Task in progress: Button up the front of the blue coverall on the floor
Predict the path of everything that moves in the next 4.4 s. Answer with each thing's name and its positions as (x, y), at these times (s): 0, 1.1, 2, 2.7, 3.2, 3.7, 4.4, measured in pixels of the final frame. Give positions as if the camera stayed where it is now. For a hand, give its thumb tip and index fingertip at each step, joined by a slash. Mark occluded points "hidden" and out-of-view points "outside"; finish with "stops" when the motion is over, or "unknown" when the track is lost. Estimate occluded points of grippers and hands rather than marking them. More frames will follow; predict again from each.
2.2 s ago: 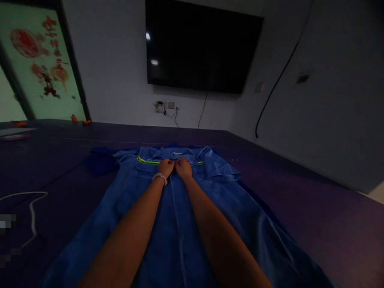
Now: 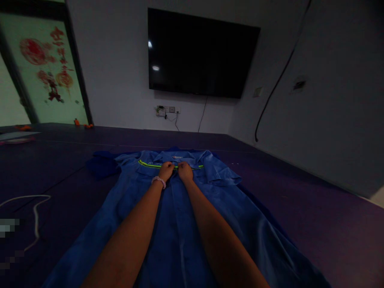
left hand: (176, 164)/(174, 164) (174, 164)/(173, 164) (175, 165)/(175, 168) (175, 165)/(174, 165) (175, 175)/(175, 174) (177, 186)/(177, 186) (175, 179)/(174, 181)
right hand: (178, 165)/(179, 166) (175, 167)/(177, 165) (177, 166)/(177, 164) (174, 167)/(174, 170) (175, 177)/(177, 179) (179, 175)/(181, 182) (180, 179)/(177, 180)

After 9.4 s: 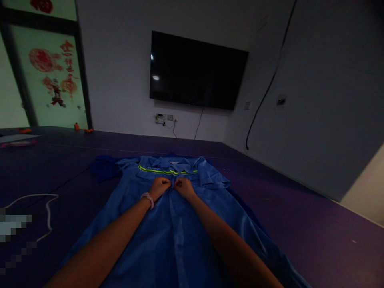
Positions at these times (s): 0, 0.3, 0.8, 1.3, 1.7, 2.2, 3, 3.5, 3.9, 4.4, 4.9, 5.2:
left hand: (173, 182)/(171, 187) (174, 183)/(172, 186) (172, 182)/(171, 184) (171, 181)/(171, 182) (172, 180)/(170, 182) (169, 184)/(170, 176) (170, 185)/(171, 178) (170, 185)/(171, 179) (171, 181)/(169, 184) stops

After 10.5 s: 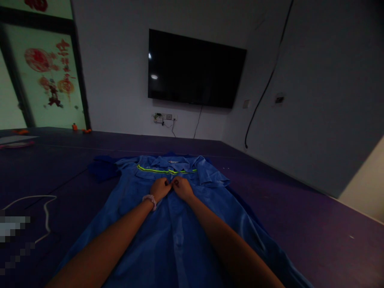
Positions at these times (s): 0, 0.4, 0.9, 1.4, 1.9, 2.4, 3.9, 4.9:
left hand: (172, 184)/(169, 187) (172, 184)/(169, 187) (172, 184)/(169, 187) (172, 183)/(169, 186) (172, 184)/(169, 186) (171, 182)/(169, 185) (171, 181)/(169, 183) (170, 210)/(176, 207)
right hand: (174, 186)/(171, 185) (174, 185)/(171, 185) (174, 183)/(171, 184) (173, 182)/(172, 184) (173, 183)/(172, 184) (174, 186)/(170, 183) (174, 188)/(169, 184) (172, 207)/(176, 212)

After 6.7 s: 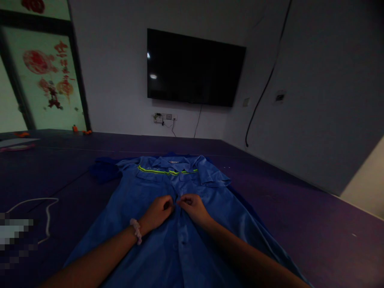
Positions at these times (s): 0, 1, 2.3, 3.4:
right hand: (178, 201)/(179, 207) (178, 207)/(176, 207) (177, 210)/(177, 209) (175, 209)/(177, 209)

